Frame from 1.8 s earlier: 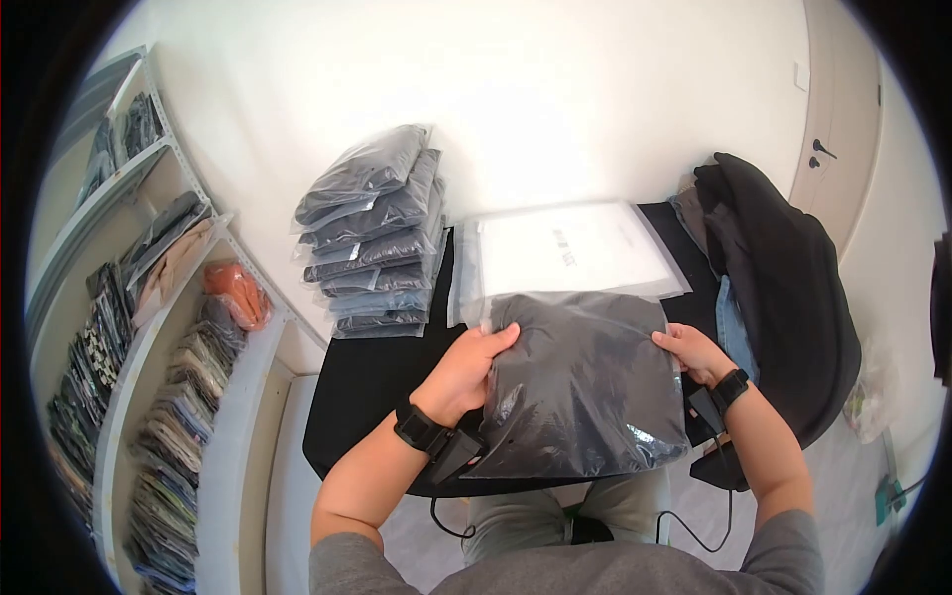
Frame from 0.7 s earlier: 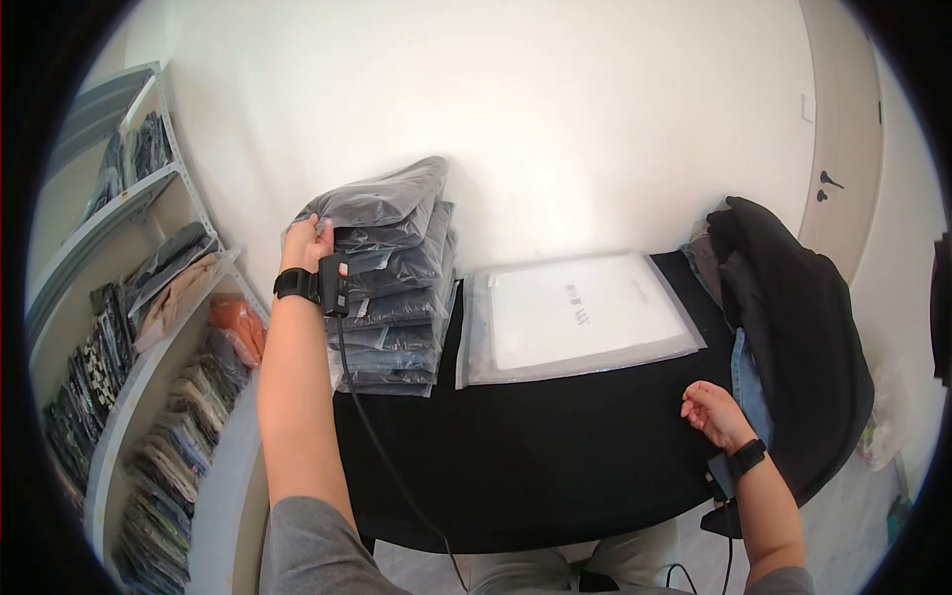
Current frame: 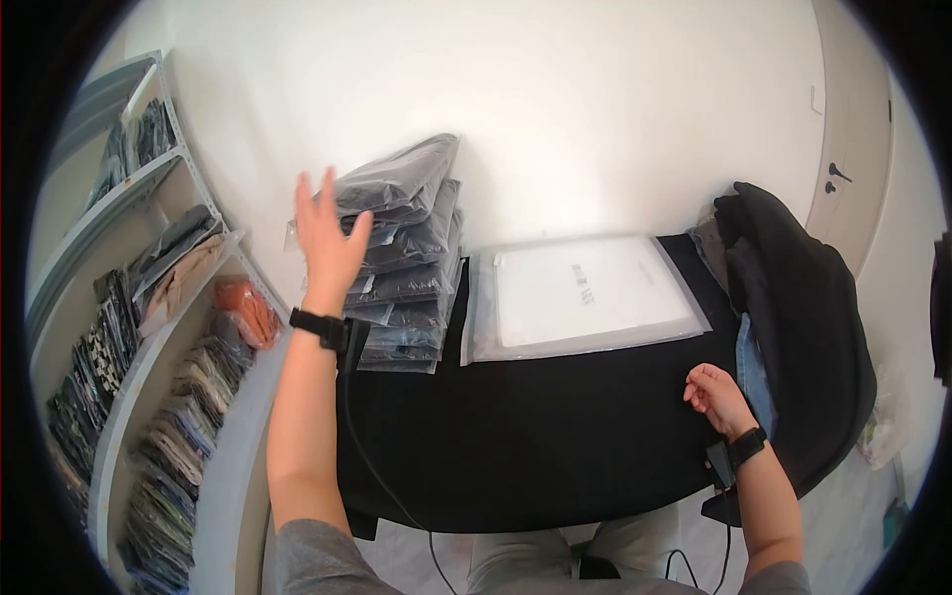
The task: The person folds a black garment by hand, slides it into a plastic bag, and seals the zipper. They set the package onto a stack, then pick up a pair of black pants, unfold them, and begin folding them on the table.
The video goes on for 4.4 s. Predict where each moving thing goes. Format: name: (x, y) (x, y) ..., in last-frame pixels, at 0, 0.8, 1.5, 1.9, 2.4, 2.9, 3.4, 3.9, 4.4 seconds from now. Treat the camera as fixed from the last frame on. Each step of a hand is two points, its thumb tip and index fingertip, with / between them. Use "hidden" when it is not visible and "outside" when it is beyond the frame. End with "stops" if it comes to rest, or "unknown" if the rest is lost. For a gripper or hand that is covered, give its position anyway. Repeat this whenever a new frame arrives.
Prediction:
black pants: (818, 327) (818, 327) (835, 354) (846, 377) (816, 444) (783, 453) (766, 458) (862, 484) hidden
left hand: (361, 212)/(319, 173) (487, 326)/(489, 314) (499, 345)/(500, 334) (512, 347)/(515, 335) (704, 404)/(698, 415) (754, 401)/(737, 379) (749, 398)/(738, 395) (840, 377)/(843, 365) (885, 437)/(918, 402)
right hand: (693, 370)/(691, 379) (691, 371)/(687, 379) (829, 250)/(821, 254) (933, 250)/(925, 252) (774, 471)/(749, 489) (731, 505)/(708, 511) (845, 460)/(850, 449) unknown

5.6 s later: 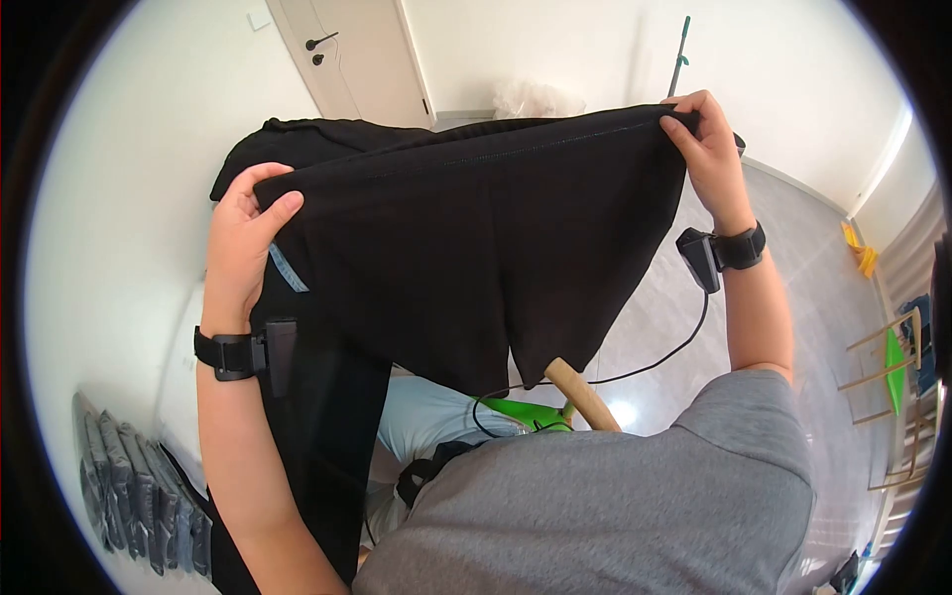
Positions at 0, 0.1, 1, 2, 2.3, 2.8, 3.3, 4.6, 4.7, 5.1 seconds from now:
black pants: (483, 238) (481, 242) (459, 255) (507, 221) (524, 258) (463, 265) (399, 306) (266, 436) (250, 438) (274, 456)
left hand: (299, 188)/(290, 167) (309, 191)/(299, 173) (414, 118)/(413, 148) (463, 198)/(456, 148) (493, 209)/(486, 186) (399, 213)/(407, 165) (202, 229)/(193, 173) unknown
right hand: (664, 118)/(675, 115) (649, 116)/(659, 112) (435, 162)/(448, 140) (516, 132)/(481, 109) (575, 180)/(555, 165) (543, 342)/(543, 323) (529, 368)/(527, 354) (428, 90)/(439, 79) (350, 99)/(361, 85) (309, 204)/(308, 189)

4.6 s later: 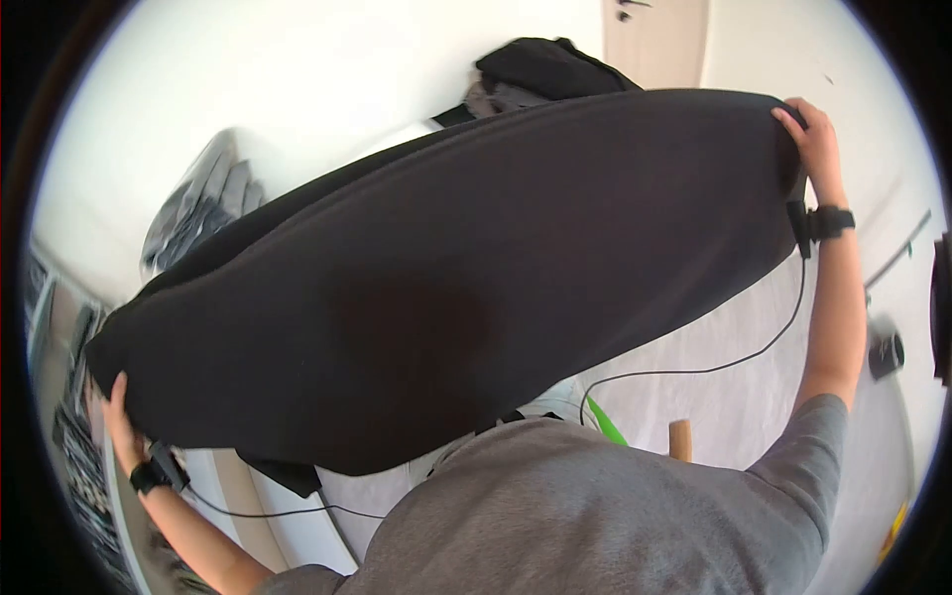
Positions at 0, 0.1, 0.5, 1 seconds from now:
black pants: (454, 275) (410, 264) (386, 298) (369, 301)
left hand: (118, 375)/(118, 365) (155, 380)/(158, 373) (224, 369)/(222, 381) (229, 392)/(216, 383)
right hand: (777, 108)/(786, 106) (712, 56)/(722, 54) (586, 114)/(592, 102) (612, 96)/(615, 72)

